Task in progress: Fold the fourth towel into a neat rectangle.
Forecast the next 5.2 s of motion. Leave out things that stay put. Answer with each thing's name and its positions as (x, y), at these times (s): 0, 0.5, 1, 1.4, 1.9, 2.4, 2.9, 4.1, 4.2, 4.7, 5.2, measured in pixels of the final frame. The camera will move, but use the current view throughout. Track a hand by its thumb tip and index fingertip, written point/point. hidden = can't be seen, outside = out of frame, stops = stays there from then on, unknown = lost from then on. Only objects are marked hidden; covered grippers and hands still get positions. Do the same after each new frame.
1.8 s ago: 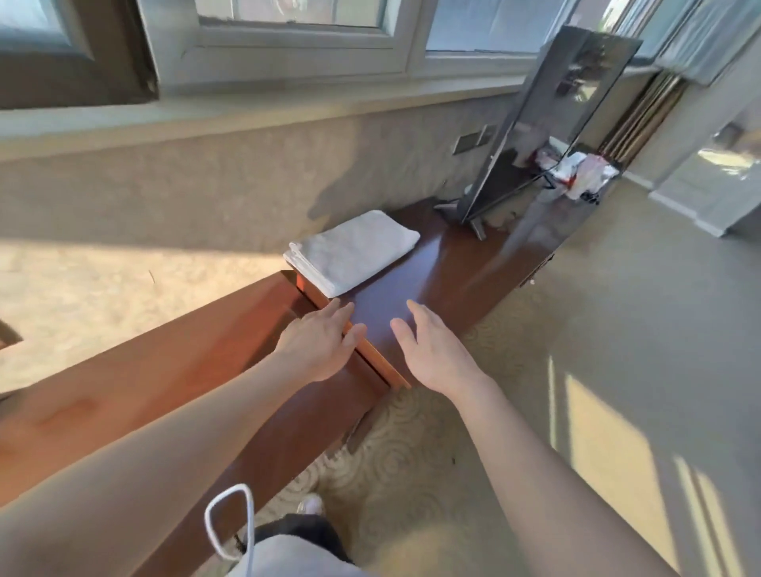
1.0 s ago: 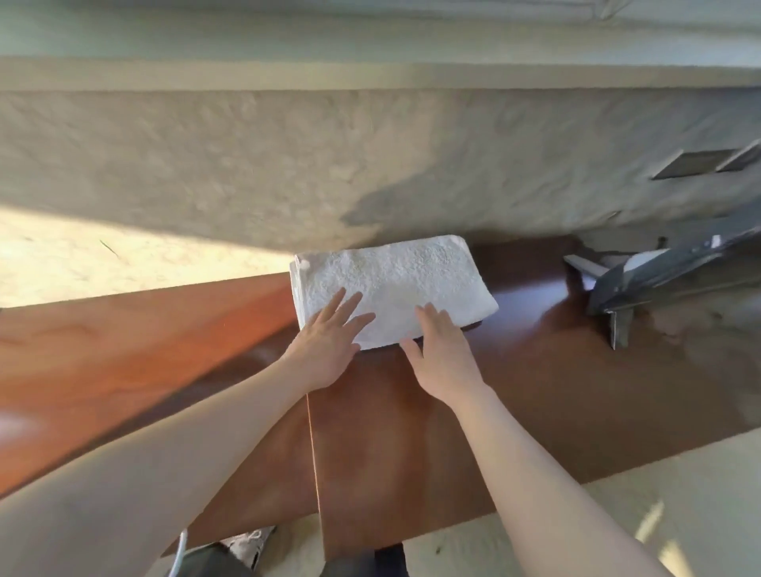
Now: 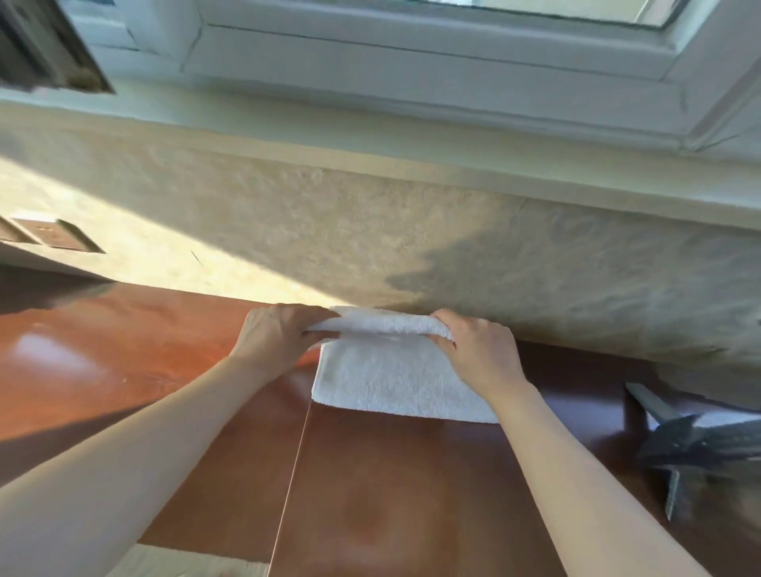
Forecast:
white textured terry towel: (383, 326) (10, 372) outside outside outside outside outside outside stops
left hand: (330, 328)/(337, 318) outside outside outside outside outside outside outside outside outside (51, 534)/(148, 470)
right hand: (426, 331)/(432, 316) (35, 350)/(83, 344) outside outside outside outside outside outside outside outside outside/(166, 560)

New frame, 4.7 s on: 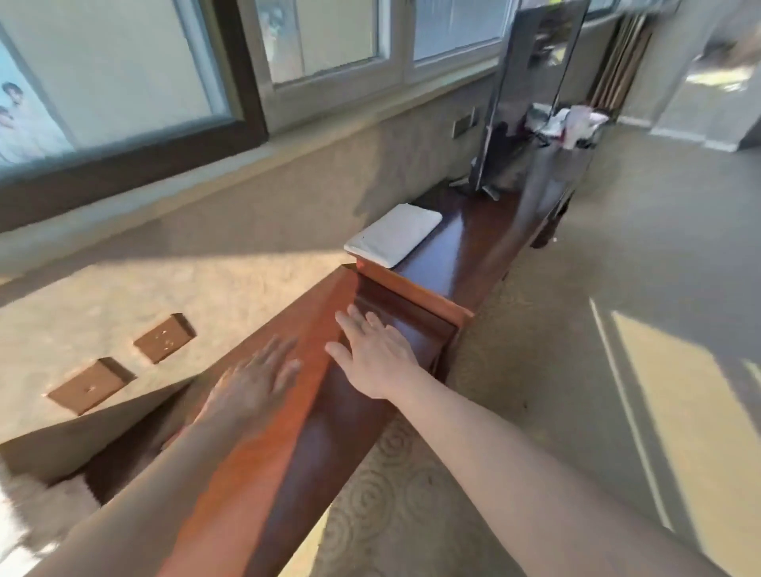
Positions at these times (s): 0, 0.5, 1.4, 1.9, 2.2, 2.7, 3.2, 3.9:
white towel with stitched border: (394, 233) (394, 233) (394, 233) (389, 235) (357, 274) (224, 427) outside outside
left hand: (299, 362)/(297, 334) (425, 250)/(414, 243) (424, 238)/(402, 231) (387, 239)/(383, 244) (344, 280)/(344, 286) (208, 454)/(176, 480) outside outside
right hand: (328, 341)/(340, 309) (446, 247)/(450, 234) (430, 228)/(420, 210) (404, 231)/(397, 230) (357, 253)/(351, 250) (209, 380)/(206, 369) outside outside

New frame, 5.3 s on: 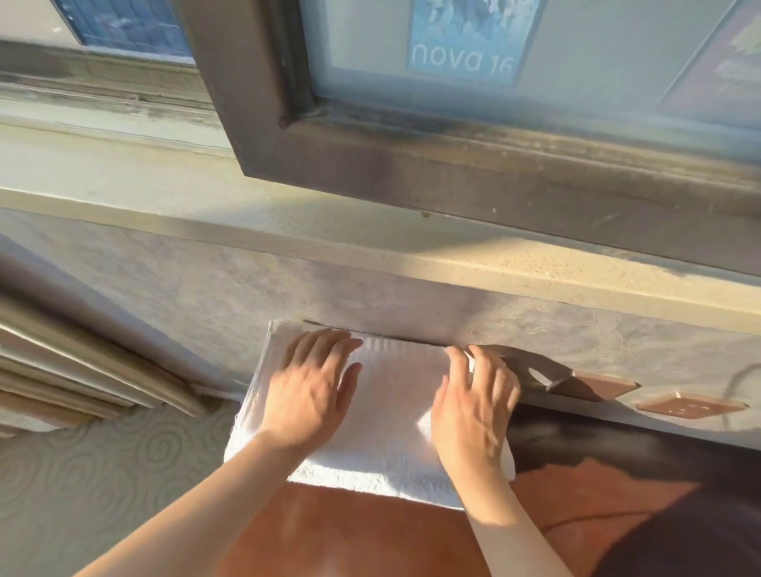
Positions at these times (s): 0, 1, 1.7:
left hand: (354, 362)/(351, 344) (325, 390)/(327, 353) (351, 416)/(348, 369)
right hand: (453, 382)/(453, 352) (442, 416)/(453, 373) (532, 454)/(530, 428)

